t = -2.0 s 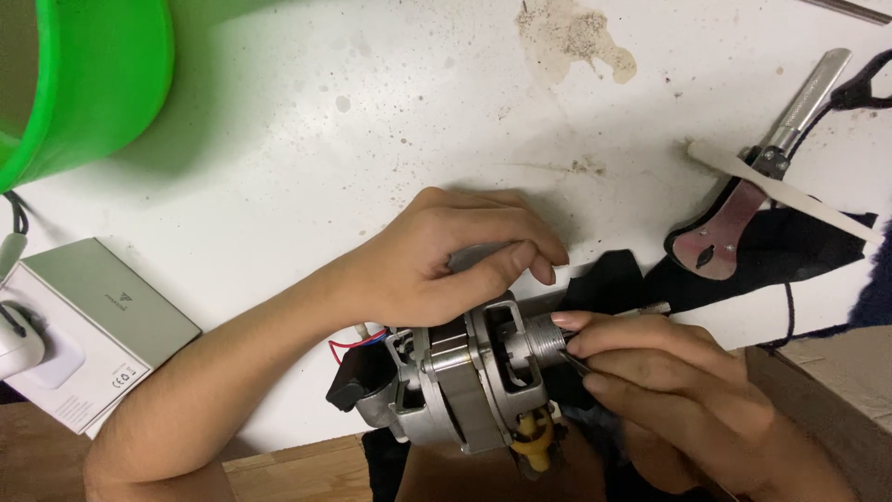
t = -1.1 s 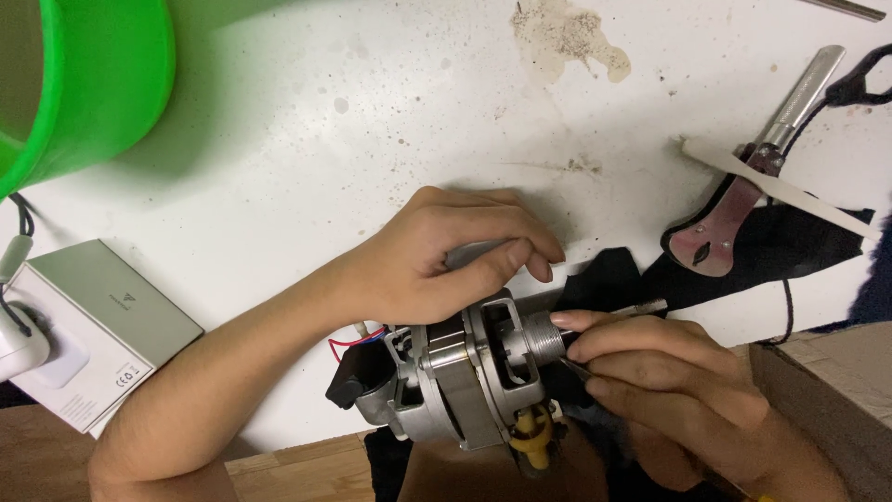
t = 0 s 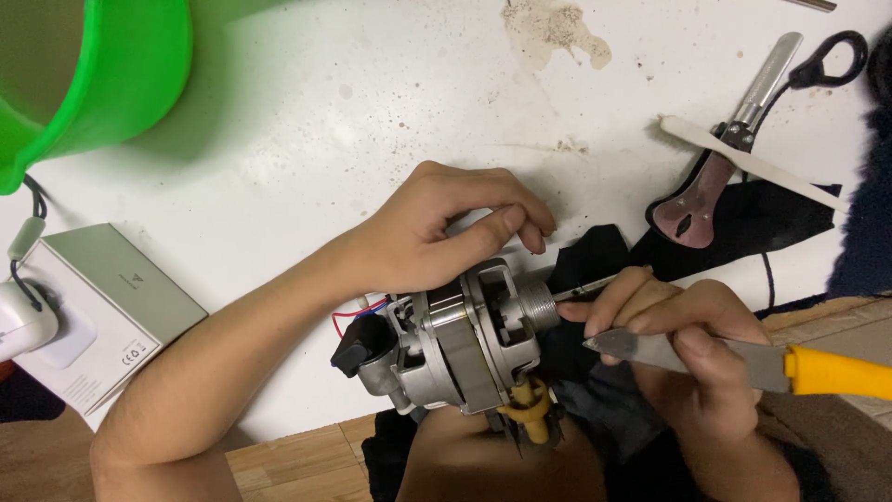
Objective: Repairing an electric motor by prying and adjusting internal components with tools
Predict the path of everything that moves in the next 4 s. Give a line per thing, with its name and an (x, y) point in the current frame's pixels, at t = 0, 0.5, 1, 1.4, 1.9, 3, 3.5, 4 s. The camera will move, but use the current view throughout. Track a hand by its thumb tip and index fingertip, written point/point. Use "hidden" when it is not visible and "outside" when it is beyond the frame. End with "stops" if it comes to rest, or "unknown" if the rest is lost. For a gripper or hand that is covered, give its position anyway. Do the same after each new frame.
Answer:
flat metal file with yellow handle: (753, 367) (644, 436) (625, 445) (646, 470) (652, 418) (609, 418) stops
right hand: (682, 334)/(641, 332) (595, 376)/(596, 366) (575, 393)/(574, 382) (579, 416)/(579, 412) (610, 395)/(592, 362) (588, 369)/(591, 365) (588, 355)/(587, 336) (583, 380)/(590, 367)

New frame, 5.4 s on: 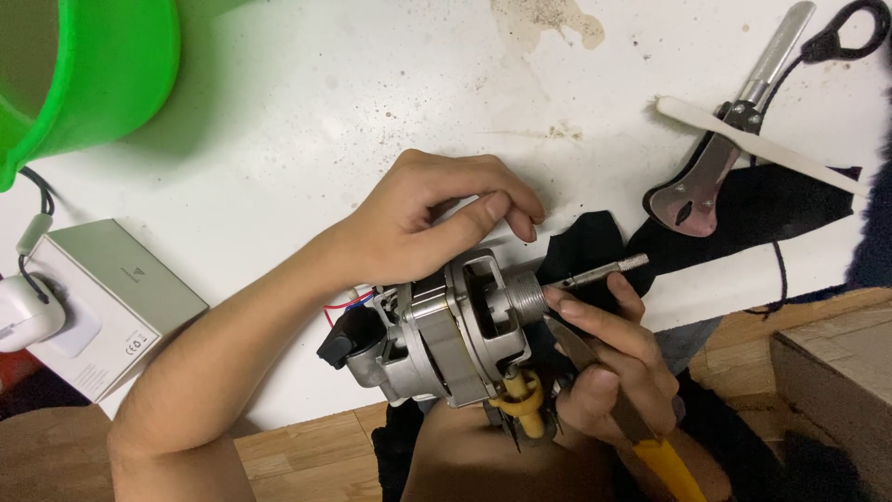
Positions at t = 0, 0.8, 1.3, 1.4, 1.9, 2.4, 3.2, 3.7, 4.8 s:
flat metal file with yellow handle: (627, 416) (622, 415) (621, 415) (621, 415) (623, 415) (622, 417) (579, 412) (573, 410) (573, 407)
right hand: (608, 366)/(565, 343) (605, 373)/(570, 346) (602, 373)/(576, 344) (602, 373)/(577, 345) (601, 372)/(573, 344) (597, 380)/(576, 337) (548, 358)/(558, 343) (551, 356)/(562, 339) (555, 362)/(558, 341)

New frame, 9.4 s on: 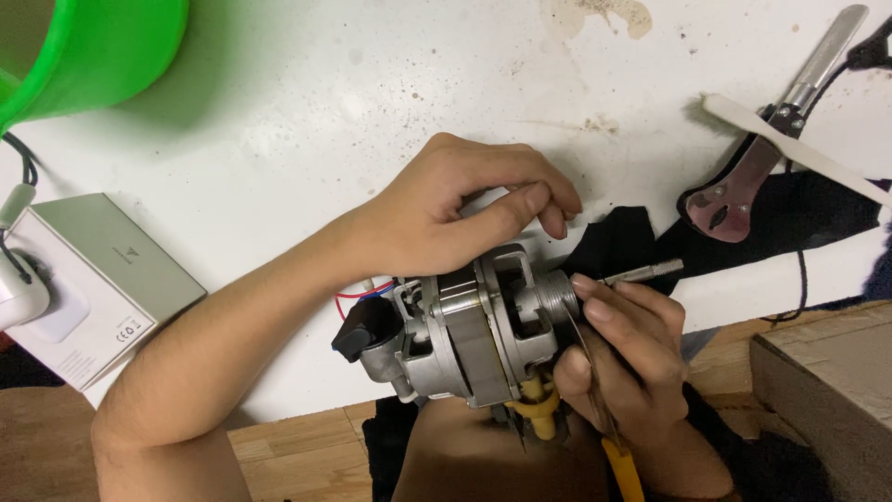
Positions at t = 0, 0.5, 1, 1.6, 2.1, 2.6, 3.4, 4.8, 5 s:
flat metal file with yellow handle: (602, 407) (600, 408) (602, 407) (600, 408) (600, 408) (600, 409) (598, 410) (647, 395) (630, 399)
right hand: (578, 353)/(578, 326) (576, 357)/(580, 335) (578, 359)/(583, 337) (578, 362)/(582, 329) (582, 359)/(589, 341) (574, 356)/(579, 336) (575, 362)/(581, 344) (617, 335)/(610, 318) (604, 354)/(589, 321)

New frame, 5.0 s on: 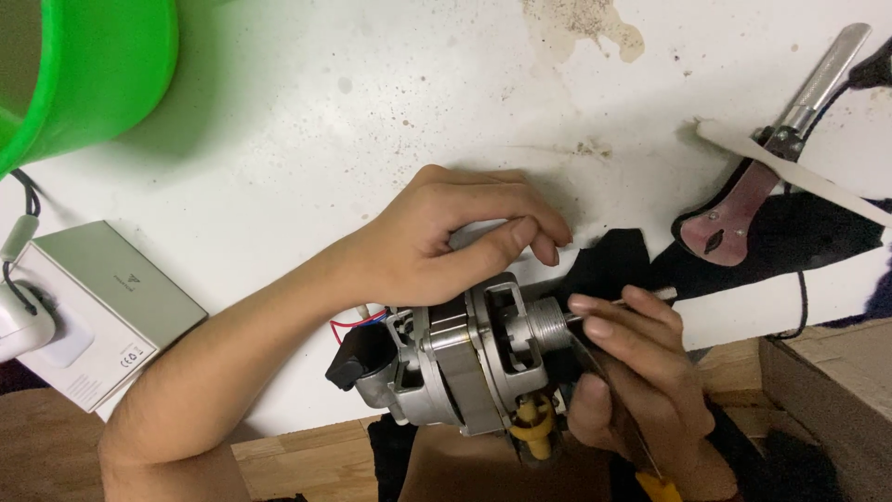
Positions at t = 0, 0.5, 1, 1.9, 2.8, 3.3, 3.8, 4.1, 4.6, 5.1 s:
flat metal file with yellow handle: (624, 425) (605, 431) (605, 435) (598, 439) (599, 442) (595, 439) stops
right hand: (599, 379)/(584, 343) (583, 380)/(572, 335) (586, 377)/(581, 326) (571, 388)/(570, 361) (573, 391)/(571, 359) (572, 389)/(572, 350) (572, 396)/(575, 360) (564, 397)/(571, 364) (569, 391)/(575, 353) (571, 391)/(582, 354)

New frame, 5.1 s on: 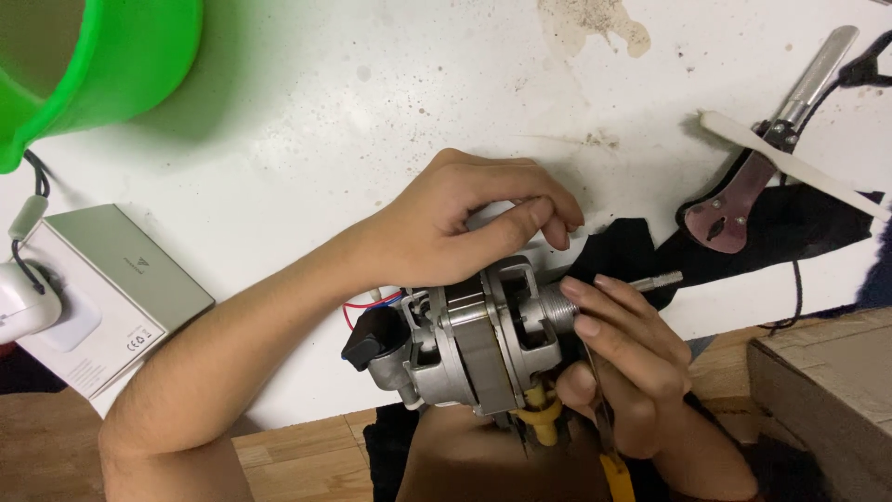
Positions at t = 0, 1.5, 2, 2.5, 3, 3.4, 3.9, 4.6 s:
right hand: (579, 370)/(590, 335) (571, 354)/(582, 334) stops

